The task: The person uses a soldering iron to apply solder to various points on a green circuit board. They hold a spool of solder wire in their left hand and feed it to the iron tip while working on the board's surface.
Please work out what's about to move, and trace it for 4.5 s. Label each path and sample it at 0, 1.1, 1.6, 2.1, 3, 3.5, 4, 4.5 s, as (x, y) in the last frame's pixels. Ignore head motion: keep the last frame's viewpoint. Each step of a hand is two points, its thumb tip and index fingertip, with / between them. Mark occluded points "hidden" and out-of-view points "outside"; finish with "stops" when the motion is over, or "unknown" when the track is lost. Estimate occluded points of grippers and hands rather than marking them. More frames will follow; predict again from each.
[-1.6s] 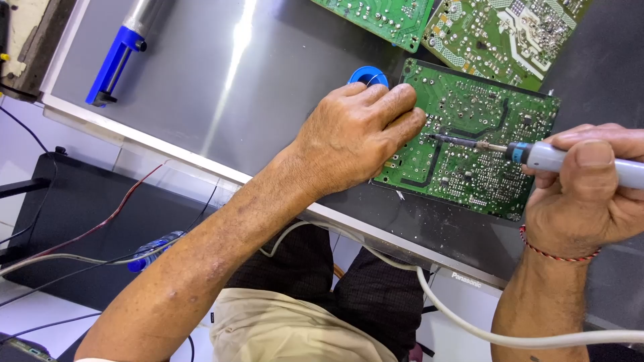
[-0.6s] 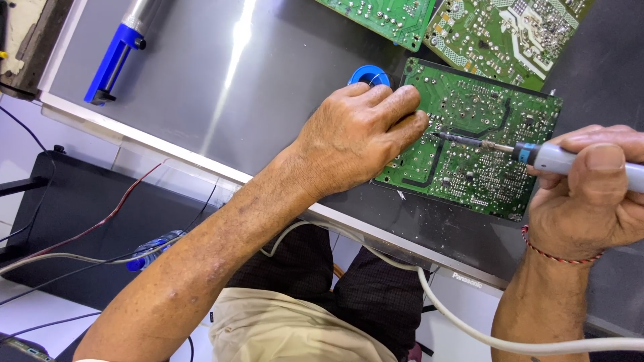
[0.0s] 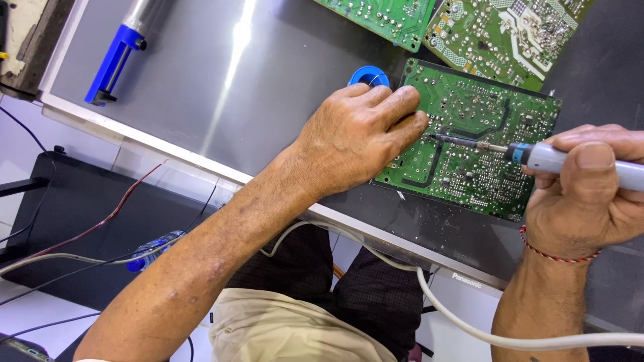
grey soldering iron with blue collar: (541, 157) (540, 157) (541, 156) (542, 157) (592, 140) (566, 142) (549, 145) (547, 146)
blue spool of solder wire: (368, 81) (368, 82) (368, 82) (368, 81) (376, 76) (379, 72) (377, 75) (378, 78)
left hand: (416, 111)/(411, 123) (413, 111)/(410, 124) (412, 109)/(409, 122) (411, 111)/(410, 121) (417, 110)/(414, 98) (414, 108)/(416, 104) (417, 109)/(420, 116) (415, 110)/(424, 119)
right hand: (590, 146)/(572, 153) (593, 146)/(570, 153) (594, 146)/(572, 153) (599, 146)/(575, 154) outside/(609, 131) (631, 119)/(593, 131) (606, 124)/(573, 133) (601, 124)/(578, 135)

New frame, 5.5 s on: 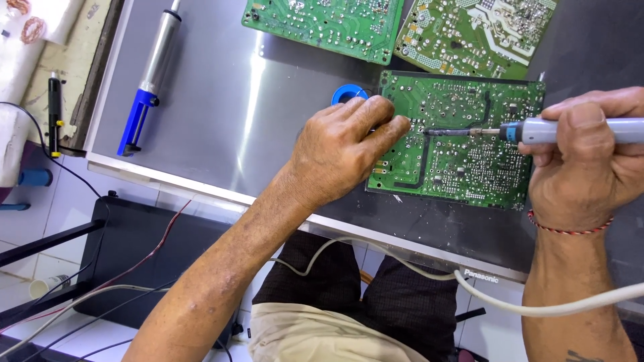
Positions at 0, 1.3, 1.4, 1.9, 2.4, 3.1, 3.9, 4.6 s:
grey soldering iron with blue collar: (534, 131) (535, 133) (539, 133) (537, 126) (533, 130) (509, 134) stops
left hand: (395, 118)/(401, 124) (384, 113)/(396, 116) (389, 111)/(391, 109) (376, 109)/(373, 105) (380, 122)/(382, 123) (372, 127)/(375, 139) (368, 129)/(369, 144) (364, 127)/(371, 136)
right hand: (584, 102)/(563, 115) (578, 105)/(567, 120) (585, 106)/(566, 121) (588, 98)/(565, 112) (578, 102)/(567, 117) (543, 111)/(538, 124) (545, 116)/(543, 124) (540, 119)/(536, 124)

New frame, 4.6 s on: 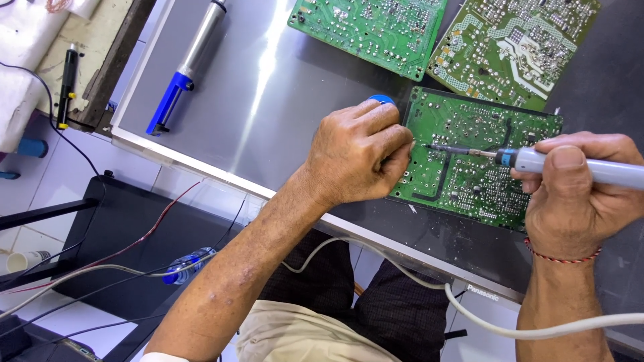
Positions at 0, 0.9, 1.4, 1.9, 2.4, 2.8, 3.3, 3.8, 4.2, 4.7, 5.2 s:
grey soldering iron with blue collar: (529, 161) (550, 161) (535, 162) (514, 158) stops
left hand: (397, 137)/(403, 146) (409, 118)/(403, 117) (399, 118)/(395, 116) (398, 130)/(395, 133) (399, 128)/(394, 133) (397, 130)/(393, 136) (398, 129)/(395, 136) (395, 125)/(395, 130) (398, 128)/(393, 135) (396, 128)/(395, 132) (386, 130)/(392, 133)
right hand: (564, 150)/(556, 154) (594, 151)/(579, 155) (571, 156)/(566, 157) (542, 156)/(538, 151) (549, 155)/(546, 151) (540, 154)/(541, 152) (541, 156)/(541, 152) (547, 153)/(546, 149) (544, 154)/(542, 151) (543, 153)/(548, 157) (542, 153)/(543, 151)

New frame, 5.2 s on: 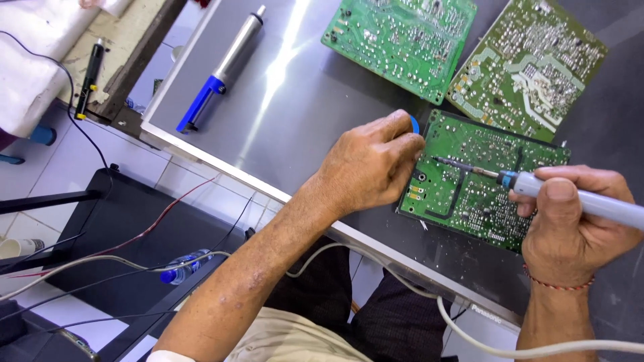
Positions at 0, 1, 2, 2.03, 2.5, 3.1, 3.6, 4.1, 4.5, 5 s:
grey soldering iron with blue collar: (528, 185) (526, 185) (525, 186) (526, 187) (531, 186) (612, 189) (602, 178) (588, 163) (571, 162) (594, 179)
blue spool of solder wire: (411, 125) (403, 125) (402, 125) (402, 125) (411, 126) (412, 139) (401, 135) (396, 133) (393, 132) (380, 151)
left hand: (409, 148)/(413, 151) (413, 147)/(409, 156) (414, 148)/(408, 157) (413, 148)/(407, 156) (415, 143)/(409, 150) (415, 129)/(418, 126) (407, 125)/(414, 111) (401, 138)/(405, 123) (393, 145)/(399, 126) (401, 132)/(380, 144)
right hand: (554, 182)/(553, 181) (552, 182)/(551, 181) (554, 184)/(553, 182) (554, 184)/(553, 182) (564, 186)/(553, 181) outside/(628, 181) outside/(619, 178) (634, 145)/(606, 158) (610, 155)/(584, 153) outside/(612, 171)

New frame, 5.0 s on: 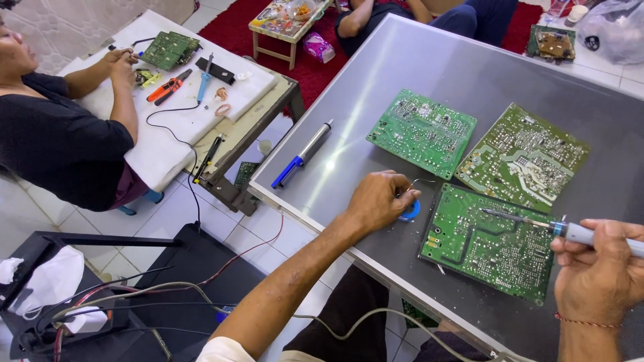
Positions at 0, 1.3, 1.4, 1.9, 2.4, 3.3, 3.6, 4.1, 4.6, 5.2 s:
grey soldering iron with blue collar: (578, 233) (587, 233) (586, 231) (586, 231) (581, 233) (576, 239) (572, 242) (567, 248) (566, 244) (572, 242)
blue spool of solder wire: (408, 208) (398, 210) (402, 206) (401, 201) hidden hidden hidden (387, 192) stops
left hand: (421, 192)/(406, 201) (397, 217)/(409, 200) (407, 228)/(411, 207) (420, 248)/(425, 232) (422, 208)/(437, 189) (421, 194)/(443, 181) (443, 205)/(438, 203) (448, 205)/(442, 204) (444, 201)/(442, 207) (444, 202)/(433, 205)
right hand: (609, 221)/(591, 228) (617, 224)/(599, 228) (618, 224)/(600, 228) (618, 224)/(600, 229) (613, 224)/(594, 231) (612, 229)/(595, 238) (606, 229)/(594, 241) (590, 234)/(587, 244) (592, 232)/(587, 243) (602, 232)/(592, 243)

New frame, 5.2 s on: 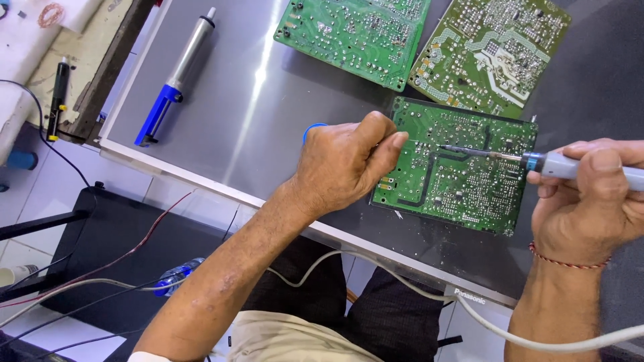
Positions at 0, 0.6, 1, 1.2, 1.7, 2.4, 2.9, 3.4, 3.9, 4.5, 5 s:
grey soldering iron with blue collar: (555, 165) (533, 174) (527, 174) (525, 173) (523, 172) (528, 173) (525, 174) (525, 175) (524, 175) (524, 175) (535, 174)
left hand: (398, 139)/(382, 144) (414, 154)/(398, 151) (412, 154)/(397, 151) (412, 155)/(399, 151) (413, 155)/(397, 152) (411, 153)/(397, 151) (414, 156)/(397, 153) (413, 157)/(398, 155) (413, 157)/(398, 155) (412, 153)/(399, 148) (405, 148)/(396, 147)
right hand: (602, 150)/(579, 162) (569, 157)/(563, 167) (561, 157)/(561, 170) (560, 156)/(565, 171) (556, 156)/(554, 170) (562, 155)/(555, 169) (559, 158)/(558, 171) (560, 158)/(559, 171) (558, 159)/(555, 170) (558, 158)/(550, 170) (575, 159)/(563, 172)

